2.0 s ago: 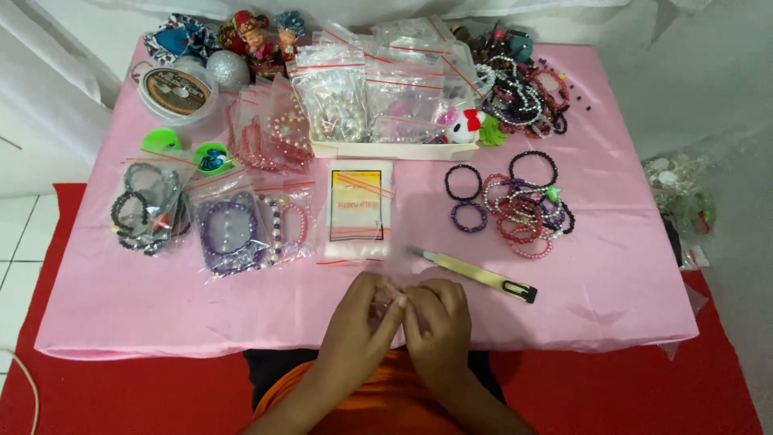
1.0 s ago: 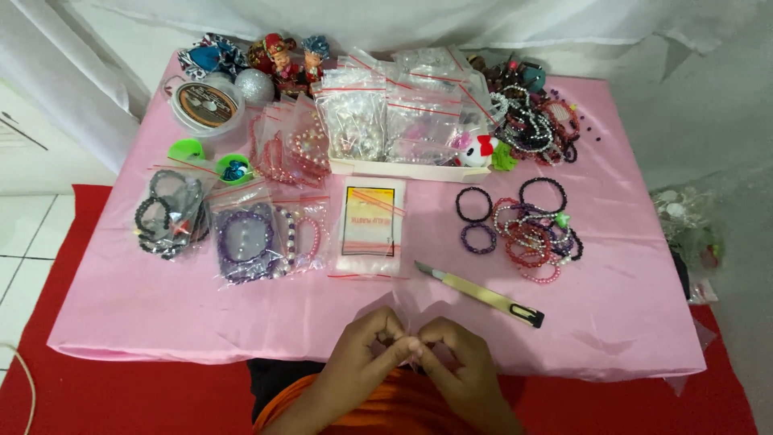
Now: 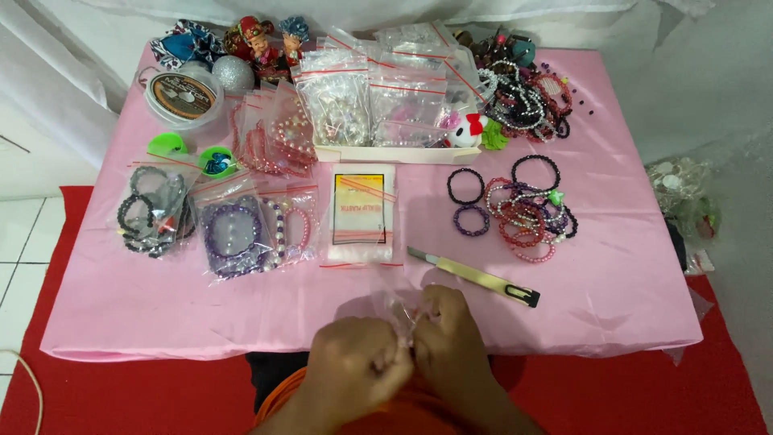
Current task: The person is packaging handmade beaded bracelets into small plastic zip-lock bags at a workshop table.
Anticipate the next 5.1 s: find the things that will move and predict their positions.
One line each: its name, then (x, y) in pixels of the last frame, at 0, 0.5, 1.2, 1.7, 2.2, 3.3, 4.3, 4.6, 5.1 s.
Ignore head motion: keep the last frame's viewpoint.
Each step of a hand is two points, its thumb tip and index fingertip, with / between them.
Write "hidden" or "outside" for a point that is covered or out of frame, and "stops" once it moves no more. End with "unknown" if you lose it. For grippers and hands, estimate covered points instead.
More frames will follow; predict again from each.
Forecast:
clear zip-lock bag with red seal: (402, 309) (429, 303) (411, 301) (421, 309) (422, 312) (390, 290) (377, 266) stops
red faceted bead bracelet: (522, 224) (522, 224) (522, 224) (522, 224) (522, 224) (522, 224) (522, 220) (579, 234) (577, 235)
pearl bracelet with green charm: (541, 209) (541, 209) (541, 209) (541, 209) (541, 209) (541, 209) (551, 219) (553, 222) (558, 209)
left hand: (401, 340)/(376, 367) (364, 296)/(363, 251) (372, 299)/(356, 240) (379, 303)/(391, 302) (375, 301)/(391, 290) (354, 278)/(370, 284) (335, 263)/(310, 233) (333, 261)/(312, 236) (335, 263)/(317, 239)
right hand: (421, 327)/(440, 329) (429, 331)/(425, 288) (434, 338)/(438, 274) (436, 353)/(441, 288) (434, 351)/(437, 286) (446, 303)/(439, 287) (526, 237)/(527, 208) (591, 228)/(589, 224) (576, 225)/(575, 205)

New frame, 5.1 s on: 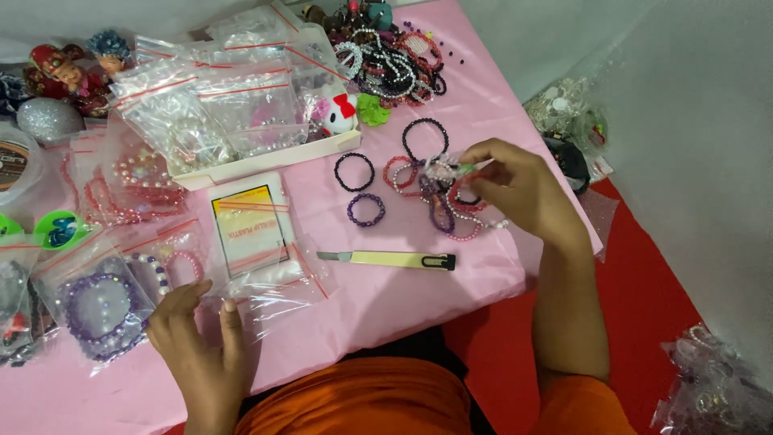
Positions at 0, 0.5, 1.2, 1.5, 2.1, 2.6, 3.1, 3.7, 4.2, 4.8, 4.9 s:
clear zip-lock bag with red seal: (280, 296) (279, 295) (274, 300) (264, 311) stops
red faceted bead bracelet: (467, 193) (461, 191) (402, 270) (326, 330) (306, 336) (280, 352) (276, 374) (275, 368) (272, 355) (279, 368) (272, 361)
cream utility knife: (391, 259) (391, 259) (391, 259) (391, 259) (391, 259) (378, 260) (400, 235) (376, 324) (367, 332) (367, 330) (361, 332)
pearl bracelet with green charm: (447, 172) (433, 186) stops
left hand: (230, 305)/(203, 285) (230, 304)/(205, 287) (273, 336)/(261, 306) (302, 344)/(313, 328) (275, 361)/(278, 344) (272, 365)/(280, 343) (261, 359)/(293, 342) (287, 354)/(292, 341) (295, 350)/(286, 327) (284, 353)/(293, 342) (288, 353)/(291, 348)
right hand: (463, 184)/(458, 164) (485, 186)/(475, 173) (443, 255)/(435, 245) (366, 300)/(354, 293) (354, 307)/(350, 303) (346, 303)/(332, 287) (389, 255)/(386, 232) (315, 360)/(319, 360) (307, 363)/(306, 365) (311, 359)/(308, 361) (306, 358)/(308, 367)

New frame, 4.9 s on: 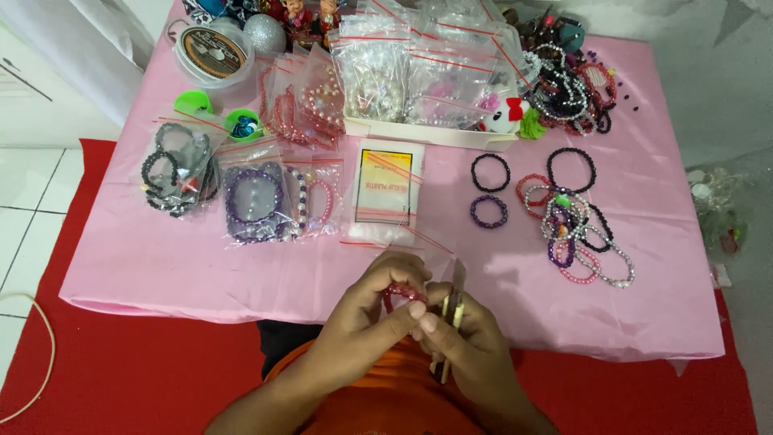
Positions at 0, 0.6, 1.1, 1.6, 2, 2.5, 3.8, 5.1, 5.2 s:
cream utility knife: (449, 319) (475, 315) (478, 314) (473, 307) (458, 312) (456, 320) (451, 338) (445, 335) (445, 335)
left hand: (423, 302)/(423, 299) (427, 313)/(417, 299) (430, 312)/(419, 300) (431, 309)/(430, 291) (424, 297)/(427, 294) (418, 307)/(419, 303) (412, 320)/(416, 316) stops
right hand: (424, 314)/(417, 324) (440, 312)/(432, 300) (439, 309)/(430, 309) (442, 295)/(438, 304) (436, 293)/(432, 299) (430, 300)/(426, 304) (444, 341)/(427, 330) stops

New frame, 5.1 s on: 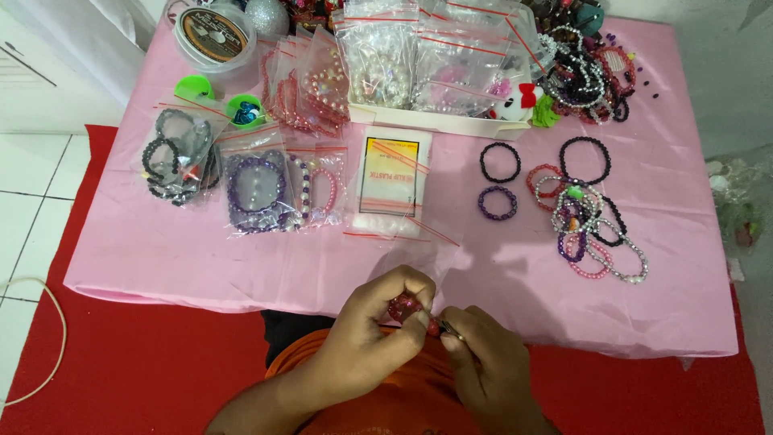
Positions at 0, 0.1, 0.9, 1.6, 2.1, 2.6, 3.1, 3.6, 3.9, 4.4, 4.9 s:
clear zip-lock bag with red seal: (418, 254) (418, 254) (418, 254) (418, 254) (418, 254) (412, 267) (391, 298) (422, 291) (421, 291) (442, 291) (427, 306)
red faceted bead bracelet: (411, 312) (411, 312) (413, 305) (426, 301) (438, 307) (518, 263) (505, 266) (493, 279) (469, 282) (455, 280) (437, 304)
cream utility knife: (452, 331) (452, 331) (528, 290) (560, 312) stops
left hand: (423, 316)/(427, 315) (423, 315)/(424, 315) (424, 310)/(428, 298) (427, 312)/(428, 289) (430, 302)/(430, 277) (425, 316)/(417, 289) (388, 322)/(407, 281) (442, 302)/(422, 296) (447, 316)/(418, 298) (443, 298)/(448, 287) (434, 290)/(442, 275)
right hand: (451, 337)/(439, 326) (450, 333)/(436, 322) (493, 275)/(493, 252) (470, 320)/(472, 279) (467, 314)/(461, 301) (544, 271)/(547, 263) (527, 272)/(528, 261) (548, 291)/(540, 272) (509, 283)/(504, 270) (475, 276)/(468, 247) (457, 303)/(440, 276)

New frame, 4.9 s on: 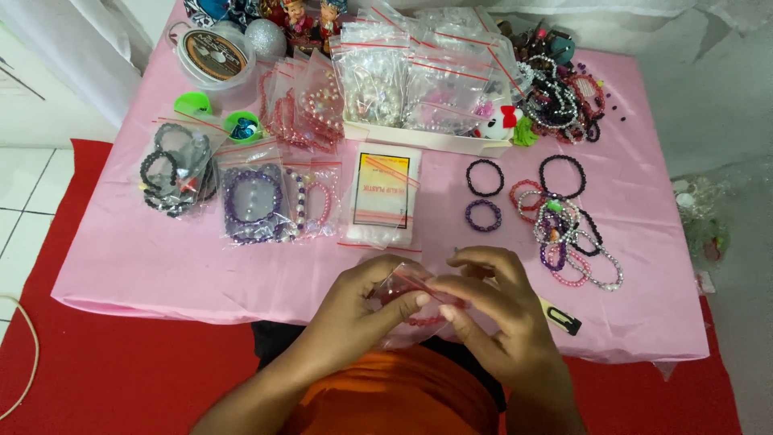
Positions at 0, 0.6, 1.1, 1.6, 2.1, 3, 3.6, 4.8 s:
clear zip-lock bag with red seal: (420, 308) (422, 291) (420, 300) (420, 311) (412, 309) (400, 289) (338, 221) (327, 94)
red faceted bead bracelet: (429, 307) (419, 299) (417, 300) (415, 301) (412, 303) (393, 316) (349, 225) (329, 96)
left hand: (427, 293)/(433, 280) (400, 268)/(400, 260) (417, 284)/(417, 284) (411, 283)/(421, 298) (378, 272)/(389, 285) (356, 258)/(368, 247) (321, 216)/(322, 214) (383, 274)/(387, 230)
right hand: (448, 305)/(431, 280) (464, 282)/(460, 279) (437, 300)/(440, 274) (435, 303)/(433, 295) (445, 312)/(445, 317) (419, 306)/(413, 318) (452, 277)/(439, 279) (435, 279)/(428, 283)

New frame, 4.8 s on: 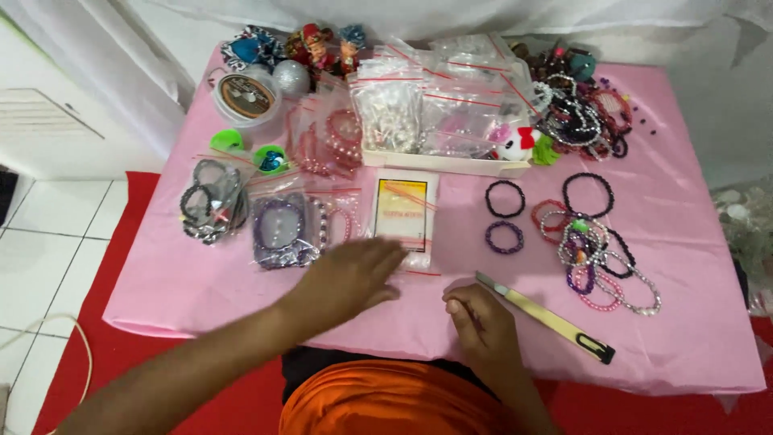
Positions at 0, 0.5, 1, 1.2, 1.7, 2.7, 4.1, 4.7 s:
clear zip-lock bag with red seal: (402, 230) (398, 238) (406, 316) (406, 309) (424, 333) (405, 307) (414, 269) (423, 265)
pearl bracelet with green charm: (582, 242) (582, 242) (582, 242) (582, 242) (582, 242) (582, 242) (582, 242) (646, 228)
left hand: (401, 297)/(404, 252) (374, 254)/(378, 242) (367, 296)/(366, 298) (367, 289)/(342, 273) (425, 341)/(416, 351) (402, 335)/(375, 359) (388, 258)/(379, 236) (393, 262)/(376, 237)
right hand: (452, 302)/(446, 306) (454, 304)/(445, 305) (448, 334)/(444, 336) (450, 328)/(457, 333) (416, 356)/(436, 366) (429, 337)/(407, 332) (708, 273)/(716, 252) (681, 218)/(667, 217)

